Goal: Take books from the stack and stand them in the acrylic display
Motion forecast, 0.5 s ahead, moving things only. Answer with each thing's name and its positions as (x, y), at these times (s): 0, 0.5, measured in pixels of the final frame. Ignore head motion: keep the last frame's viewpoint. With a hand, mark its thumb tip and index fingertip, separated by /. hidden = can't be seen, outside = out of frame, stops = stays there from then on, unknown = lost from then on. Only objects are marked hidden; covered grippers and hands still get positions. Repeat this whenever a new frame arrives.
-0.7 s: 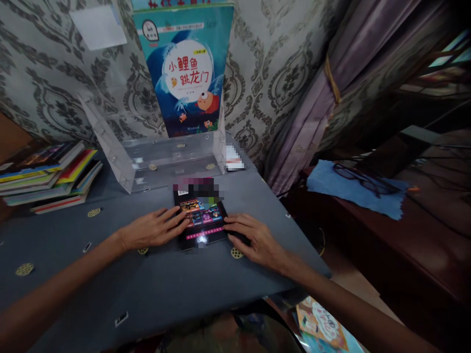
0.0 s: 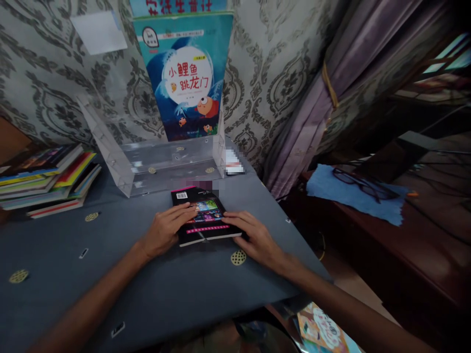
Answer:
black book with pink and purple cover: (202, 216) (184, 179)
left hand: (185, 223)/(200, 211) (164, 176)/(167, 182)
right hand: (232, 231)/(219, 221) (204, 187)/(201, 185)

